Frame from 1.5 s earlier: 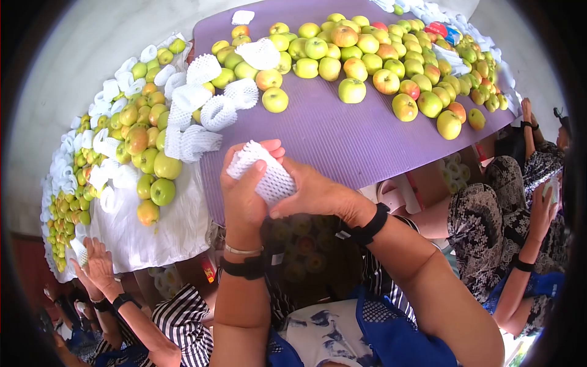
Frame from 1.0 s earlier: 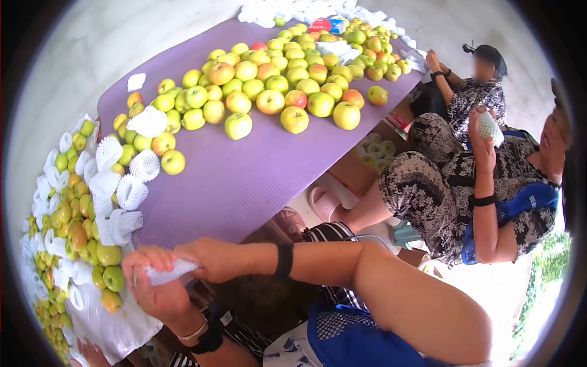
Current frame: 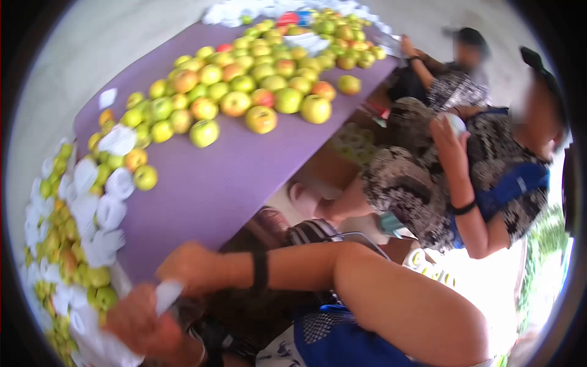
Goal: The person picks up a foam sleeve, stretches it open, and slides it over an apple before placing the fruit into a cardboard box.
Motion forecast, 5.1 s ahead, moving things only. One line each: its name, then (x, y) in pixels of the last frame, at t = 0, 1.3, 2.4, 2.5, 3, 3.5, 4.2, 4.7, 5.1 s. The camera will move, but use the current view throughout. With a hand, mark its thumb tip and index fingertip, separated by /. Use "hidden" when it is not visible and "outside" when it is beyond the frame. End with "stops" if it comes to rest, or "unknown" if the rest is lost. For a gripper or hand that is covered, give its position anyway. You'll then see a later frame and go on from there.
white foam net sleeve: (168, 295) (145, 240) (140, 242) (140, 243) (131, 245) (130, 242) (127, 237) (132, 242) (141, 226)
yellow-green apple with a red blush: (261, 119) (259, 118) (243, 137) (238, 142) (232, 151) (160, 230) (155, 220) (163, 236) (162, 210)
left hand: (120, 311)/(146, 318) (124, 258)/(125, 251) (120, 259)/(121, 251) (122, 258)/(121, 252) (123, 257)/(121, 256) (129, 249)/(128, 253) (149, 241)/(141, 240) (140, 248)/(135, 244) (170, 245)/(165, 247)
right hand: (170, 290)/(175, 282) (254, 117)/(261, 102) (236, 144)/(242, 123) (232, 151)/(236, 126) (227, 162)/(219, 135) (157, 244)/(142, 225) (154, 217)/(139, 221) (157, 246)/(148, 232) (153, 228)/(150, 207)

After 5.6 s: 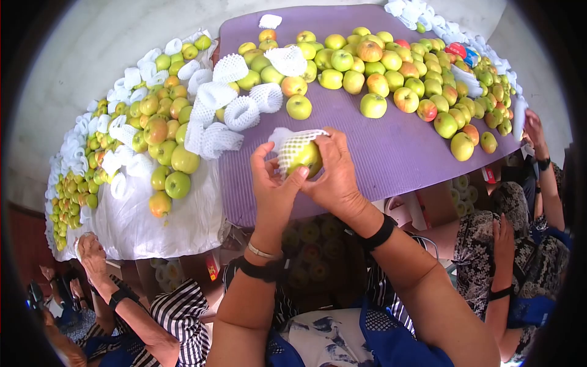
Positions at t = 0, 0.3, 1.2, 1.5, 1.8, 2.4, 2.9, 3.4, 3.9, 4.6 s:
white foam net sleeve: (293, 149) (289, 152) (303, 150) (305, 150) (294, 152) (286, 154) (288, 152) (287, 153) (281, 151) (303, 162)
yellow-green apple with a red blush: (302, 157) (291, 154) (307, 154) (309, 154) (295, 156) (283, 160) (286, 159) (283, 161) (280, 160) (293, 167)
left hand: (301, 168)/(281, 148) (282, 161)/(272, 144) (293, 171)/(283, 160) (295, 172)/(291, 169) (280, 169)/(271, 146) (288, 177)/(273, 145) (284, 171)/(276, 144) (273, 167)/(282, 146) (267, 167)/(279, 148) (295, 170)/(285, 149)
right hand: (298, 172)/(316, 135) (309, 155)/(315, 137) (301, 173)/(307, 130) (300, 170)/(316, 129) (299, 173)/(306, 133) (310, 160)/(312, 142) (313, 154)/(317, 151) (309, 162)/(316, 155) (297, 181)/(298, 149) (325, 144)/(332, 143)

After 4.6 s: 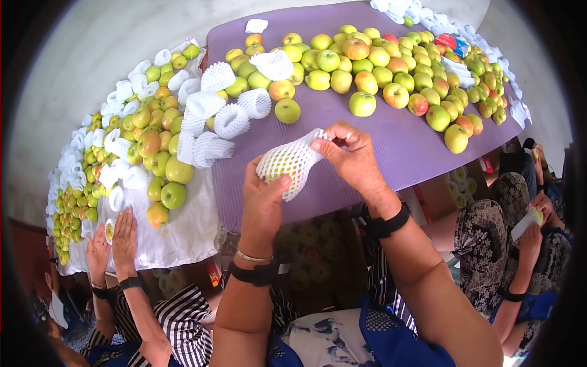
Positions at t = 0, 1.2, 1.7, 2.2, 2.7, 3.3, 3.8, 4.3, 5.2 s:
white foam net sleeve: (292, 165) (276, 169) (270, 156) (258, 163) (278, 167) (299, 173) (284, 171) (286, 182) (265, 164)
yellow-green apple with a red blush: (283, 171) (276, 172) (271, 160) (258, 164) (279, 169) (302, 174) (282, 169) (286, 184) (265, 159)
left hand: (284, 174)/(274, 153) (277, 172)/(267, 150) (242, 172)/(267, 151) (230, 177)/(245, 147) (247, 175)/(256, 146) (267, 179)/(280, 154) (250, 173)/(271, 152) (254, 166)/(282, 156) (233, 165)/(257, 145)
right hand: (313, 145)/(320, 145) (287, 171)/(280, 162) (273, 195)/(265, 181) (287, 170)/(294, 164) (294, 156)/(293, 139) (312, 131)/(304, 141) (304, 142)/(300, 150) (305, 146)/(303, 154) (288, 175)/(289, 154)

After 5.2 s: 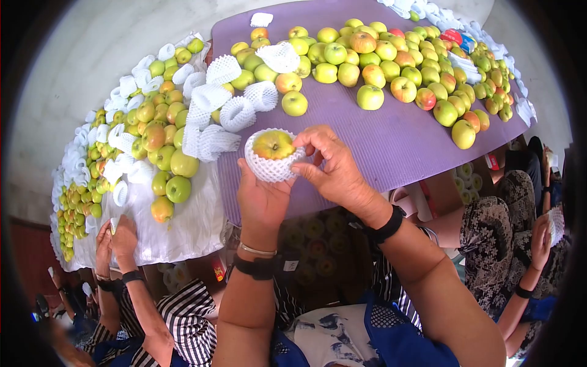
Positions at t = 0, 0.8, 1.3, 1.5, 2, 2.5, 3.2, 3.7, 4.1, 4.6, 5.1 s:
white foam net sleeve: (273, 156) (296, 164) (318, 153) (369, 163) (272, 286) (296, 258) hidden hidden (312, 255) (311, 244) (318, 248)
yellow-green apple with a red blush: (273, 150) (299, 161) (320, 153) (371, 162) (272, 285) (296, 258) hidden hidden (312, 255) (311, 244) (318, 248)
left hand: (241, 157)/(265, 136) (268, 158)/(292, 146) (247, 171)/(272, 165) (236, 176)/(264, 169) (214, 195)/(238, 189) (221, 208)/(243, 194) (264, 227)/(262, 204) (279, 234)/(274, 212) (277, 229)/(273, 209) (282, 227)/(278, 208) (282, 227)/(279, 208)
right hand: (297, 167)/(298, 145) (305, 193)/(286, 129) (313, 209)/(292, 157) (340, 235)/(312, 188) (319, 262)/(328, 248) (339, 269)/(352, 262) (340, 267)/(348, 254) (338, 267)/(349, 253) (346, 278)/(347, 270) (335, 268)/(344, 260) (339, 271)/(344, 258)

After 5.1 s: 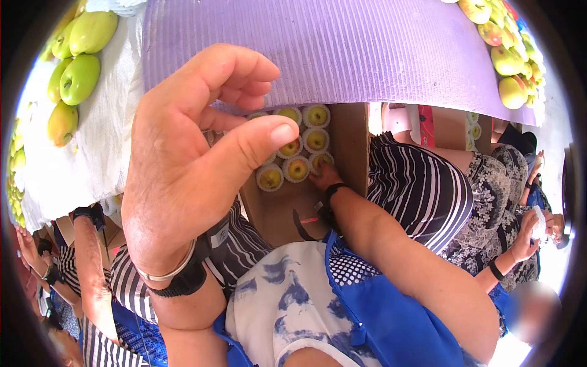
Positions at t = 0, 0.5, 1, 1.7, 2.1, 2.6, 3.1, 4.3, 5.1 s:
left hand: (279, 126)/(270, 73) (281, 129)/(268, 77) (290, 130)/(275, 77) (298, 131)/(283, 77) (305, 139)/(288, 80) (313, 140)/(290, 80) (305, 138)/(292, 81) (289, 119)/(276, 75) (172, 6)/(188, 2)
right hand: (309, 176)/(316, 159) (289, 186)/(302, 161) (289, 167)/(294, 160) (267, 193)/(265, 177) (268, 186)/(267, 177) (270, 175)/(268, 171) (266, 184)/(264, 177) (320, 164)/(316, 161) (288, 170)/(288, 166)

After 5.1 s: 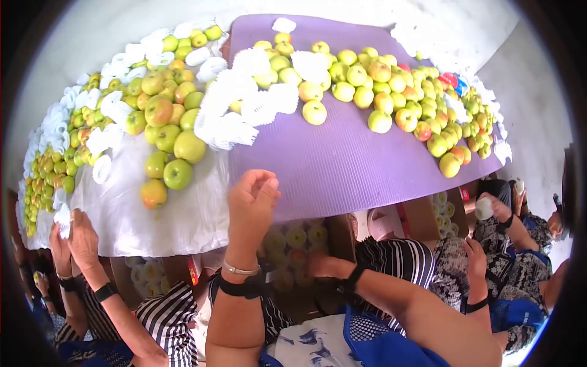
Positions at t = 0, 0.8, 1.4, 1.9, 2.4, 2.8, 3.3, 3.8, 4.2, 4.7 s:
white foam net sleeve: (310, 65) (291, 82) (309, 168) (319, 160) (314, 172) (303, 175) (304, 174) (313, 178) (330, 200) hidden
left hand: (273, 181)/(275, 179) (249, 173)/(255, 168) (305, 183)/(299, 167) (309, 178)/(294, 179) (302, 161)/(312, 157) (294, 160)/(295, 151) (292, 160)/(298, 155) (313, 166)/(313, 156) (312, 183)/(317, 197) (308, 203)/(317, 234)
right hand: (300, 268)/(300, 267) (318, 92)/(315, 85) (319, 180)/(310, 166) (352, 153)/(351, 144) (338, 175)/(325, 173) (339, 181)/(330, 153) (316, 212)/(303, 189) (310, 212)/(299, 208) (294, 205)/(301, 198) (291, 213)/(293, 208)

